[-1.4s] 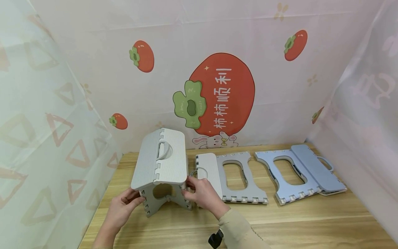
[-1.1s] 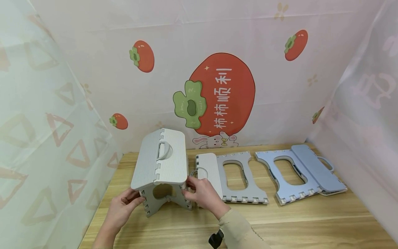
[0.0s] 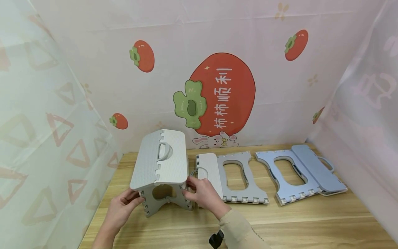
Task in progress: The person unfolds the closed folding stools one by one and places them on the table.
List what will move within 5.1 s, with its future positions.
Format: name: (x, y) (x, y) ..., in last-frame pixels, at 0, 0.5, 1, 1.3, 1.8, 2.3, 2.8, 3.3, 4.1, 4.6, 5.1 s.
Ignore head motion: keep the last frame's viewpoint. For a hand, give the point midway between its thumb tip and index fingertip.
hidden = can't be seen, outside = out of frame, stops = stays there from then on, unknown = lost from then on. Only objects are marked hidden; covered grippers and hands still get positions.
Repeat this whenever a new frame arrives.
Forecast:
left hand: (140, 192) (140, 192) (139, 192) (139, 192) (128, 190) (122, 169) (141, 162) (150, 164) (151, 165) (151, 165) (147, 159)

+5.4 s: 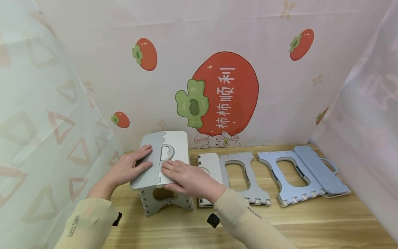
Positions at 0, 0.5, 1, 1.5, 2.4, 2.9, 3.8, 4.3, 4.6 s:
white and grey folding stool: (161, 169) (161, 168) (161, 168) (160, 168) (158, 170) (155, 170) (152, 171) (150, 171) (149, 169)
left hand: (149, 156) (153, 150) (153, 151) (149, 153) (142, 161) (137, 166) (132, 176) stops

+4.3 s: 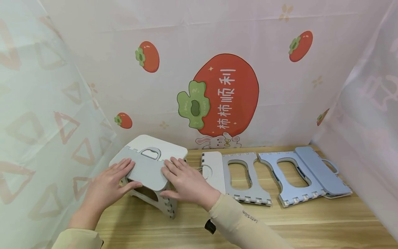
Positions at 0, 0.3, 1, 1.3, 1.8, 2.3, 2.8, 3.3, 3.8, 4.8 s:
white and grey folding stool: (152, 169) (151, 168) (151, 164) (152, 161) (153, 157) (154, 154) stops
left hand: (133, 176) (135, 174) (139, 168) (142, 166) (144, 163) (147, 158) (147, 155) (147, 154) (158, 159) (190, 170)
right hand: (158, 182) (160, 178) (163, 170) (166, 168) (168, 166) (170, 164) (172, 163) (178, 168) (198, 173) (228, 187)

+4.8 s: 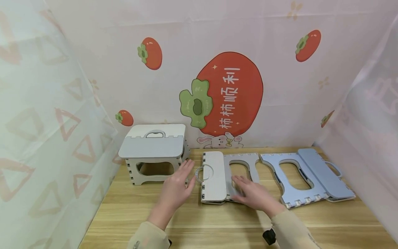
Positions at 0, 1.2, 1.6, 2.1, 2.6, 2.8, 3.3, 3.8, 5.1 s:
right hand: (230, 188) (239, 198) stops

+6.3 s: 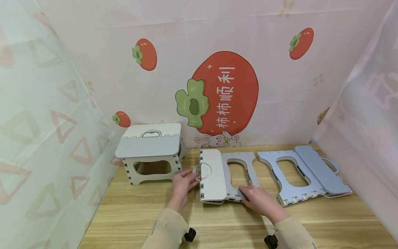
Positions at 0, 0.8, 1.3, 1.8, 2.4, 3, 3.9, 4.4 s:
left hand: (192, 173) (190, 170) (191, 169) (191, 168) (191, 166) (191, 163) (190, 159) (189, 157)

